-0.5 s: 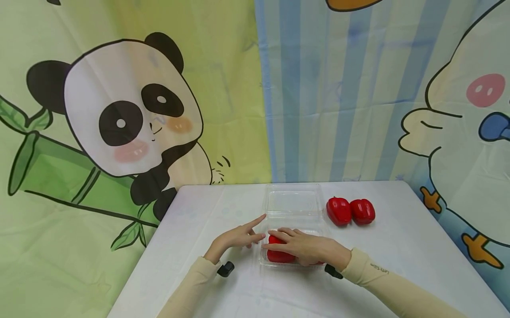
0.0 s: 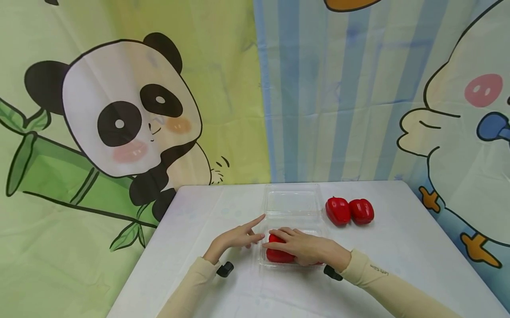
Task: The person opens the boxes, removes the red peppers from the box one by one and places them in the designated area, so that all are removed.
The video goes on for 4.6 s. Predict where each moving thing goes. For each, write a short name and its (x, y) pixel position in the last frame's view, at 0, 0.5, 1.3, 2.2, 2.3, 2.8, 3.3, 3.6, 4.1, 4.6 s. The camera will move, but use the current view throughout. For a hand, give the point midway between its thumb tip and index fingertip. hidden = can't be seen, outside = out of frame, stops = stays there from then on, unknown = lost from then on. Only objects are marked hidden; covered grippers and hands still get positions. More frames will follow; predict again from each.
red bell pepper: (280, 249) (281, 248) (281, 244) (283, 241) (284, 240) (285, 237) (288, 234) (290, 231) (293, 229) (296, 227)
right hand: (278, 255) (278, 255) (279, 250) (282, 245) (282, 246) (285, 243) (288, 241) (290, 238) (293, 236) (297, 233)

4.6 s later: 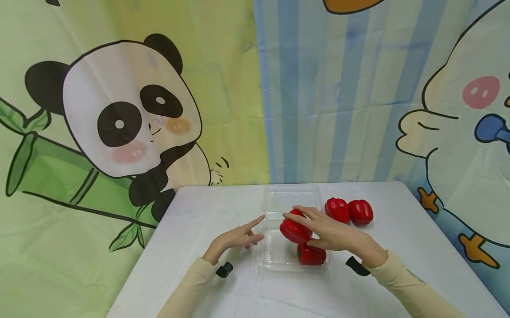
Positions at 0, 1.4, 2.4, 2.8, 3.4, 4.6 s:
red bell pepper: (296, 227) (307, 227) (318, 227) (324, 227) (333, 229) (347, 233)
right hand: (296, 234) (308, 232) (320, 232) (325, 232) (333, 232) (346, 237)

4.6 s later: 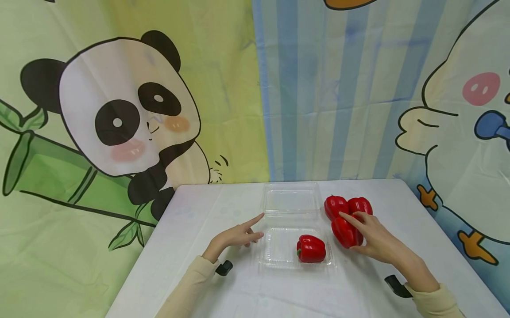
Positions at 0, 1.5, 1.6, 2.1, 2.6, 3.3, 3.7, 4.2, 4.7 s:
right hand: (345, 235) (337, 235) (337, 235) (336, 235) (336, 235) (337, 234) (335, 235) (333, 235) (331, 235)

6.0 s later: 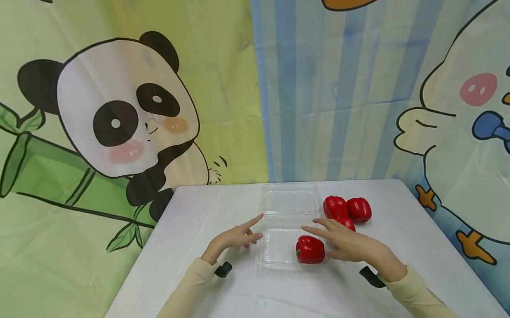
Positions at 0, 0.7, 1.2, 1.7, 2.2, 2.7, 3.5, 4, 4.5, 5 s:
right hand: (315, 245) (310, 256) (309, 258) (306, 257) (306, 255) (307, 256) (304, 254) stops

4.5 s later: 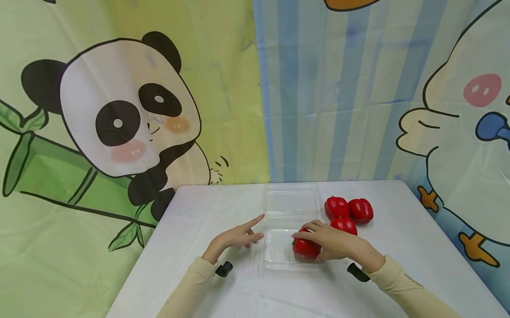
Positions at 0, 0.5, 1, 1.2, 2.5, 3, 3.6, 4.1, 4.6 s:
red bell pepper: (307, 245) (307, 244) (310, 242) (311, 241) hidden (318, 236) (322, 234) (326, 233) (329, 233)

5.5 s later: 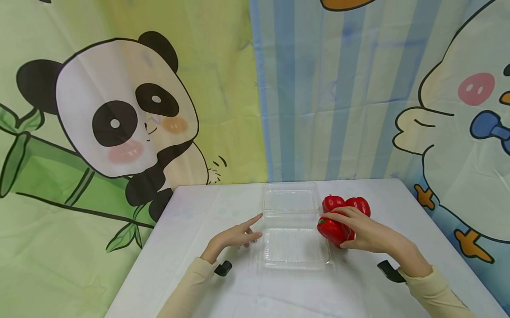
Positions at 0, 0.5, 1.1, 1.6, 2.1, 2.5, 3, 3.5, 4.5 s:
red bell pepper: (334, 230) (338, 230) (344, 230) (349, 230) (356, 229) (361, 229) (366, 229) stops
right hand: (332, 235) (336, 235) (343, 234) (348, 235) (353, 235) (358, 234) (363, 234) (367, 233) (367, 233)

